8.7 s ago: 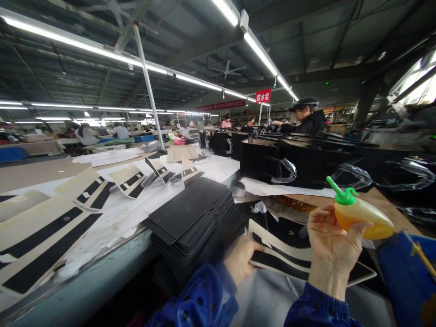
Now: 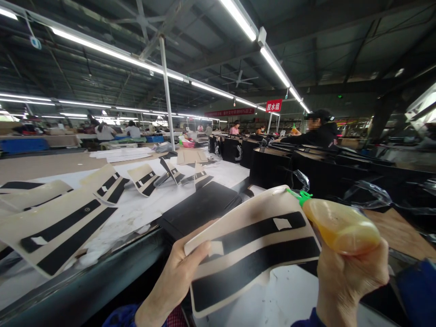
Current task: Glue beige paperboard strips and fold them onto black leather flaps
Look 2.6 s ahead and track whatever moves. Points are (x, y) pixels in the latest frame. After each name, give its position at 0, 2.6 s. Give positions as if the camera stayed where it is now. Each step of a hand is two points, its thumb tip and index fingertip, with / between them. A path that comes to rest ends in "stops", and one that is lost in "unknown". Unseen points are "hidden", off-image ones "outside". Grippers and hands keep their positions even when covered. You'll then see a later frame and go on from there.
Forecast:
yellow glue bottle with green nozzle: (339, 225) (432, 241)
beige flap with black strips: (247, 247) (219, 173)
left hand: (213, 238)/(218, 226) (246, 170)/(240, 165)
right hand: (318, 219)/(341, 245) outside

